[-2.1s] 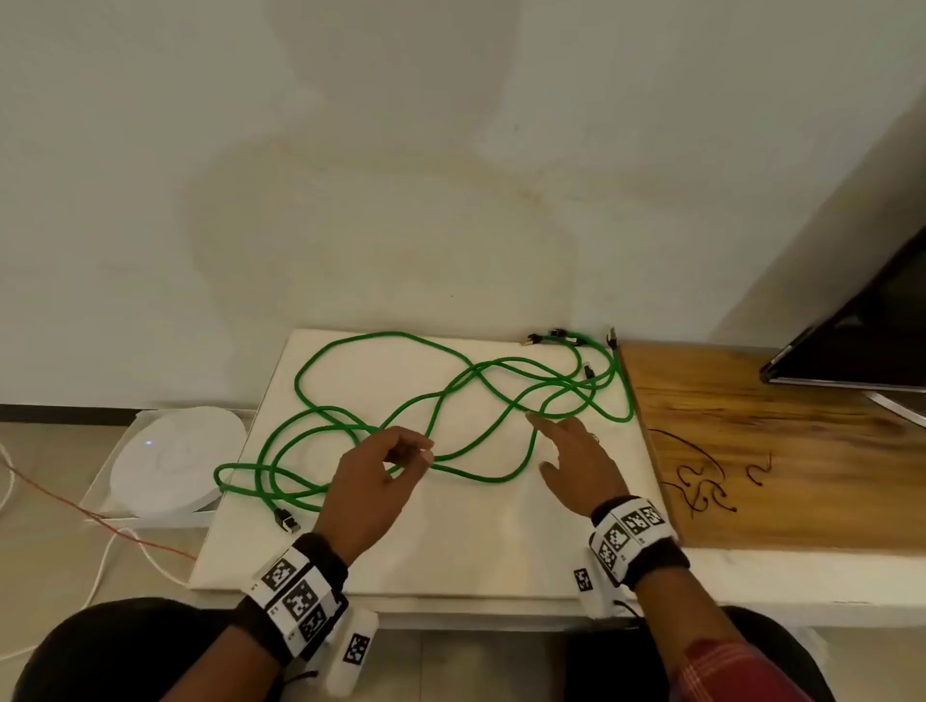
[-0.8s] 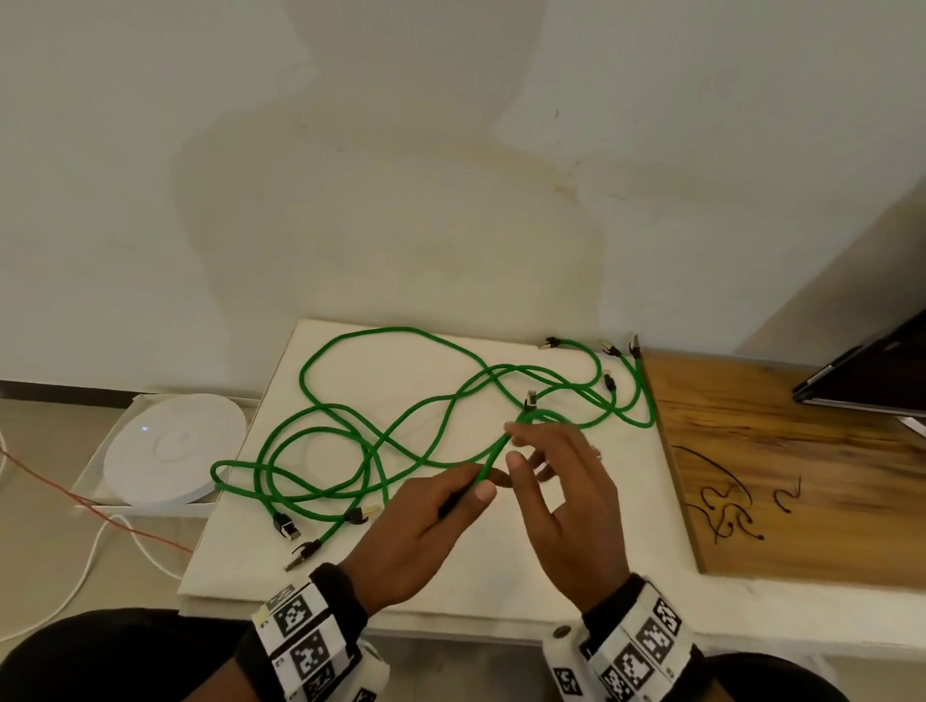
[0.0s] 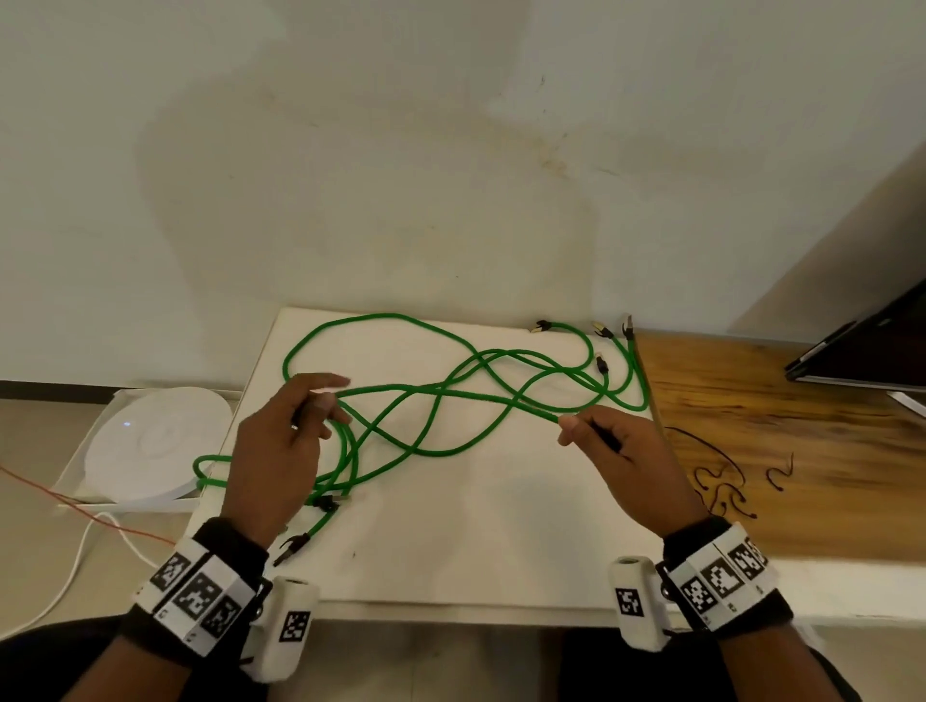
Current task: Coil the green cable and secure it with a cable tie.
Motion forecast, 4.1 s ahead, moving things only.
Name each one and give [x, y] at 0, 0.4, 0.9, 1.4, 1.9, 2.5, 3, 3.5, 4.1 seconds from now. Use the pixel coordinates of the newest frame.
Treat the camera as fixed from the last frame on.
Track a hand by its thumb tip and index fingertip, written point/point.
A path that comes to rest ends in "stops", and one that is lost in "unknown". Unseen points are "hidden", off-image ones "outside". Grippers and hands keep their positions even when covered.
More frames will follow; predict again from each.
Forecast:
green ethernet cable: [398, 388] [448, 403] [382, 398] [379, 397] [514, 504] [507, 472] [454, 503] [464, 467] [510, 450]
left hand: [322, 398]/[344, 380] [442, 466]/[427, 381] [348, 394]/[352, 388] [340, 384]/[353, 383] [503, 532]/[499, 532] [471, 513]/[489, 507] [431, 475]/[458, 465] [415, 434]/[422, 454] [473, 479]/[472, 505]
right hand: [569, 417]/[563, 443] [515, 434]/[504, 487] [467, 466]/[502, 503] [442, 481]/[506, 541] [612, 388]/[611, 424] [489, 452]/[465, 459] [475, 427]/[432, 515] [504, 412]/[486, 516] [556, 396]/[583, 457]

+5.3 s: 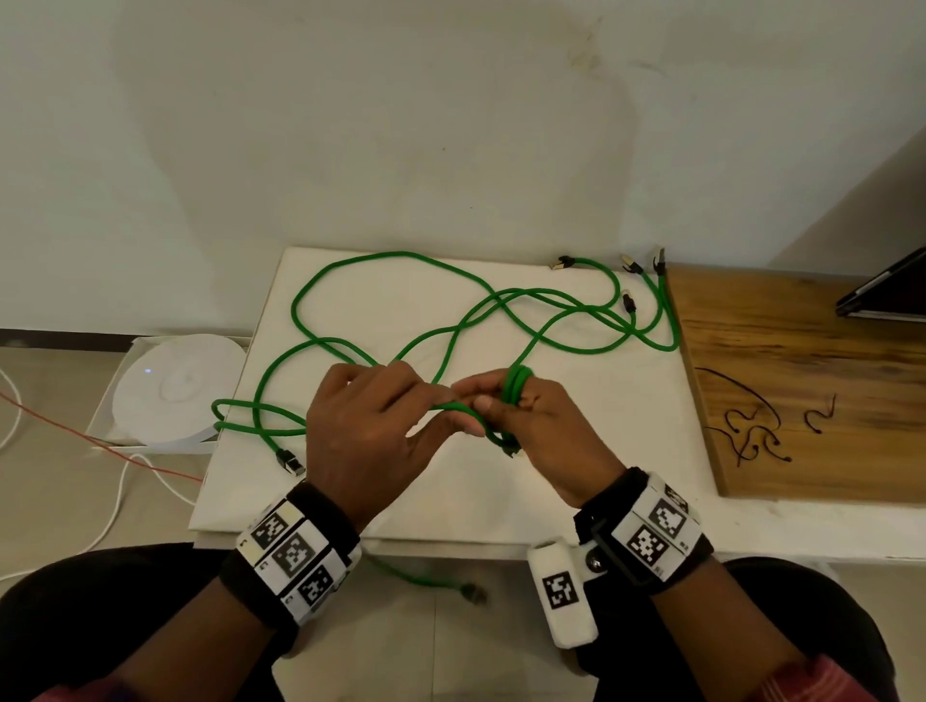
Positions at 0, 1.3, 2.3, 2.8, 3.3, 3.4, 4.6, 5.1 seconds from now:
green ethernet cable: [501, 408] [510, 386] [552, 386] [562, 393] [503, 411] [490, 421] [503, 390] [501, 405]
left hand: [481, 416]/[443, 402] [452, 390]/[462, 400] [506, 456]/[507, 470] [512, 450]/[510, 434] [477, 432]/[463, 405] [468, 420]/[462, 404] [454, 423]/[475, 411] [488, 474]/[484, 472]
right hand: [485, 400]/[460, 394] [558, 334]/[549, 425] [611, 323]/[626, 369] [583, 332]/[562, 315] [479, 416]/[453, 387] [461, 433]/[437, 420] [535, 339]/[545, 424] [544, 342]/[564, 399]

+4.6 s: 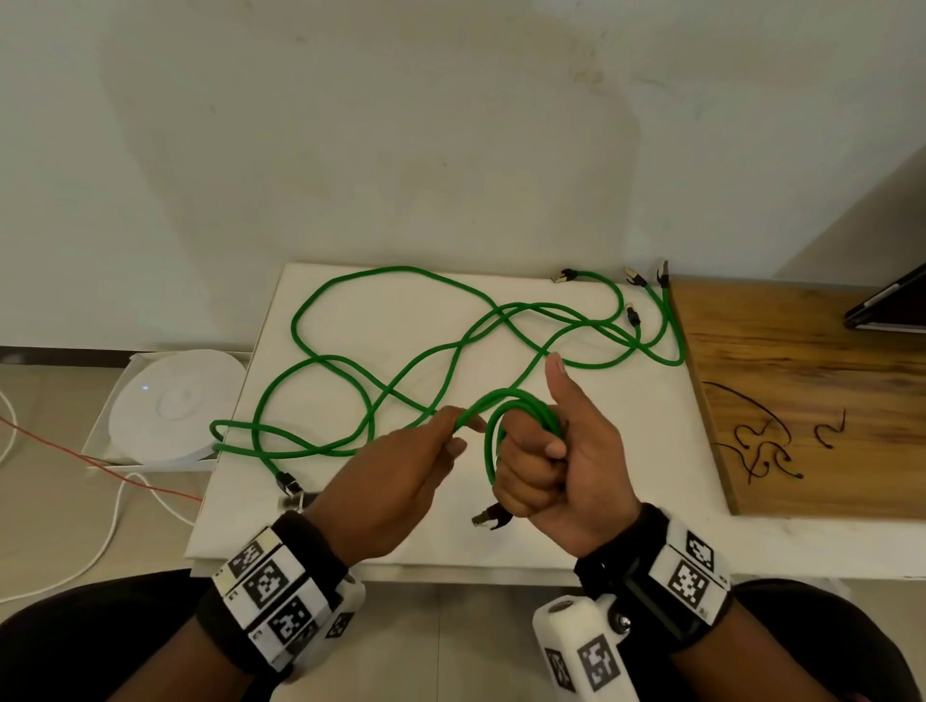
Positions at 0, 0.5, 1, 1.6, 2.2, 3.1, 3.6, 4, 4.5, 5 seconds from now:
green ethernet cable: [509, 412] [507, 427] [541, 437] [520, 439] [488, 459] [480, 461] [489, 455] [492, 469] [499, 480] [464, 434]
left hand: [459, 445]/[480, 433] [495, 497]/[490, 496] [517, 525]/[529, 495] [515, 515]/[483, 498] [456, 455]/[467, 447] [467, 429]/[498, 420] [478, 430]/[491, 444] [469, 428]/[480, 468] [479, 433]/[489, 485] [451, 414]/[469, 408]
right hand: [542, 361]/[555, 450] [551, 363]/[573, 422] [574, 358]/[563, 375] [512, 383]/[503, 384] [456, 439]/[461, 480] [466, 455]/[472, 481] [475, 448]/[491, 480] [466, 449]/[472, 481] [471, 462]/[450, 498] [457, 424]/[440, 438]

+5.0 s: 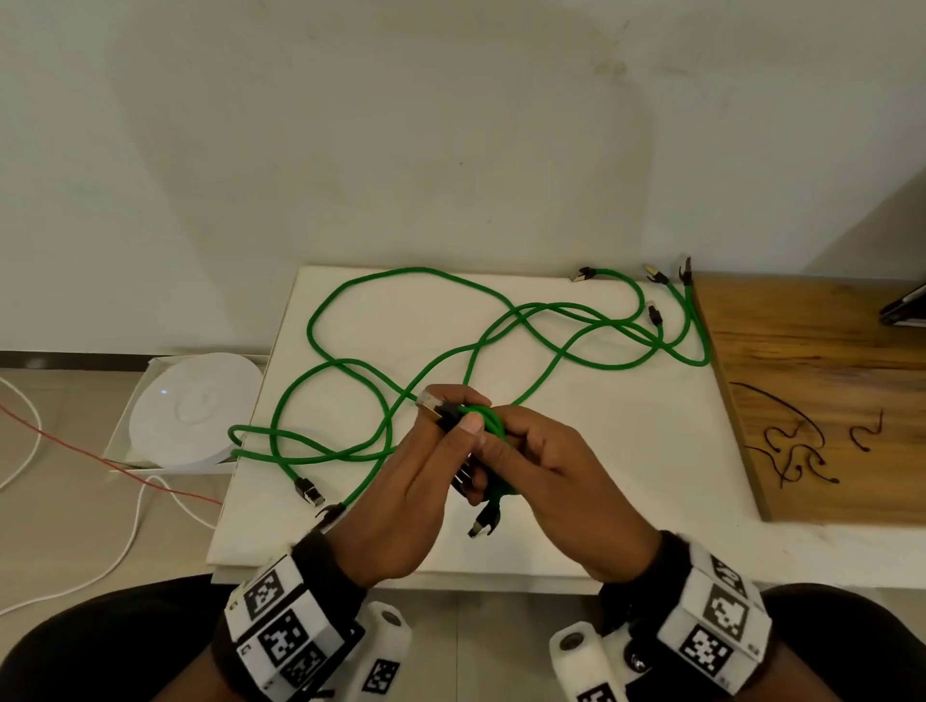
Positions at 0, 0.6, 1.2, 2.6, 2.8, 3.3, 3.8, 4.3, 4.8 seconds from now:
green ethernet cable: [488, 441] [480, 446] [494, 451] [488, 457] [499, 467] [532, 485] [533, 468] [518, 454] [473, 457]
black cable tie: hidden hidden hidden hidden hidden hidden hidden [630, 418] [533, 447]
left hand: [475, 422]/[492, 415] [448, 402]/[480, 386] [500, 467]/[492, 398] [477, 441]/[485, 421] [486, 450]/[495, 429] [543, 464]/[535, 447] [543, 436]/[515, 409] [517, 415]/[526, 418] [462, 389]/[489, 410]
right hand: [481, 432]/[463, 445] [499, 414]/[471, 407] [499, 420]/[484, 412] [494, 463]/[513, 483] [514, 473]/[531, 494] [807, 426]/[797, 423] [776, 452]/[780, 457] [644, 424]/[643, 415] [497, 458]/[504, 440]

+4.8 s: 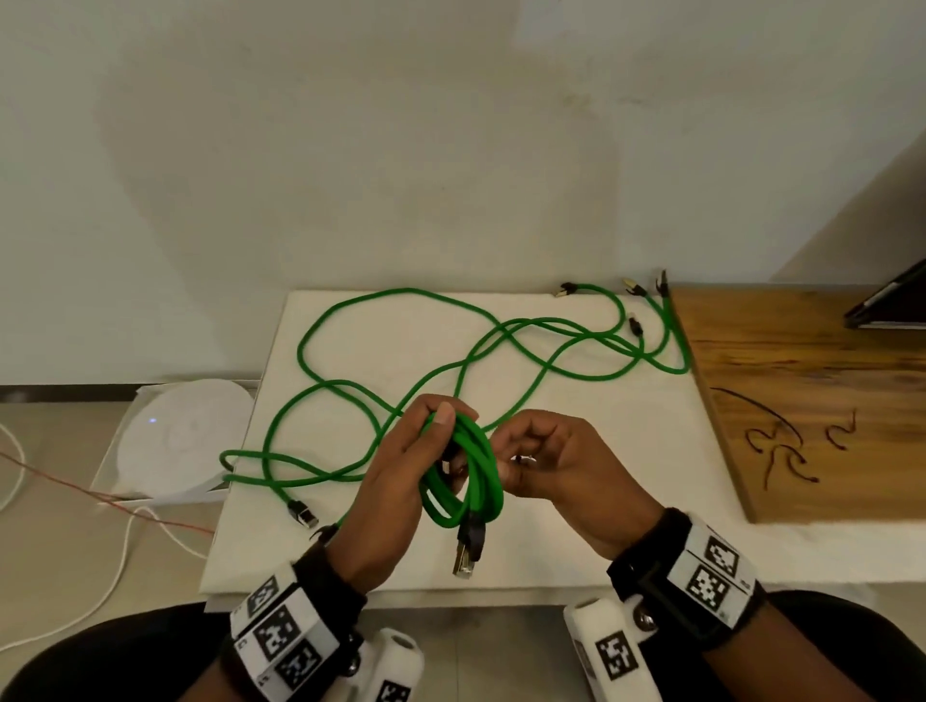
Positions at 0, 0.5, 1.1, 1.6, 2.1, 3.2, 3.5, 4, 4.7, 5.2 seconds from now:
green ethernet cable: [463, 470] [476, 454] [485, 460] [474, 463] [469, 466] [466, 474] stops
black cable tie: [521, 459] hidden hidden hidden hidden [492, 436] stops
left hand: [450, 405]/[477, 425] [472, 462]/[480, 406] [490, 445]/[493, 414] [472, 426]/[486, 419] [483, 439]/[484, 421] [480, 460]/[475, 436] stops
right hand: [487, 471]/[493, 453] [485, 468]/[522, 430] [500, 475]/[531, 447] [491, 468]/[502, 442] [489, 474]/[501, 442] [511, 445]/[499, 426] [513, 446]/[500, 428] stops

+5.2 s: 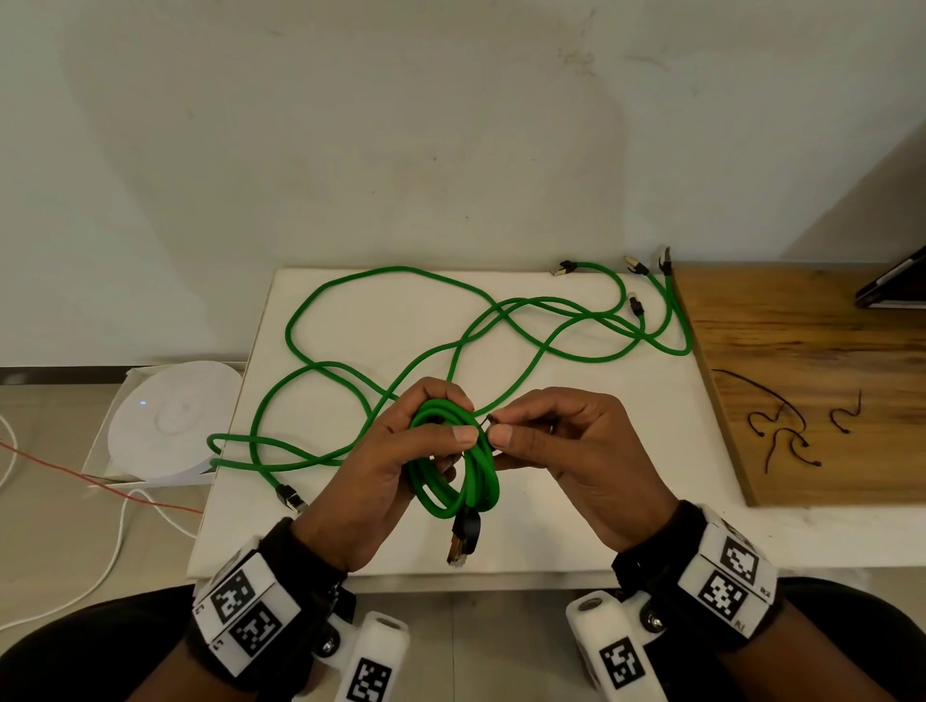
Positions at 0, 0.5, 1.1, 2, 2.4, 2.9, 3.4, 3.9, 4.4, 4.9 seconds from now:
green ethernet cable: [453, 459] [455, 461] [463, 460] [463, 481] [450, 461] [469, 462] [467, 476] [461, 472] [469, 492] [534, 294]
black cable tie: [486, 423] [484, 430] [498, 429] [493, 448] [467, 443] [470, 465] [474, 487] [460, 480] hidden hidden
left hand: [470, 442]/[468, 419] [471, 444]/[469, 422] [486, 440]/[478, 420] [479, 428]/[466, 446] [457, 417]/[459, 426] [470, 425]/[482, 432] [474, 438]/[483, 447] [461, 418]/[472, 434] [478, 437]/[488, 445] [450, 404]/[437, 390]
right hand: [505, 436]/[495, 417] [502, 438]/[490, 420] [503, 427]/[501, 430] [513, 431]/[502, 442] [476, 456]/[471, 466] [500, 448]/[491, 427] [481, 472]/[490, 454] [475, 464]/[489, 449] [487, 474]/[490, 471] [537, 311]/[543, 297]

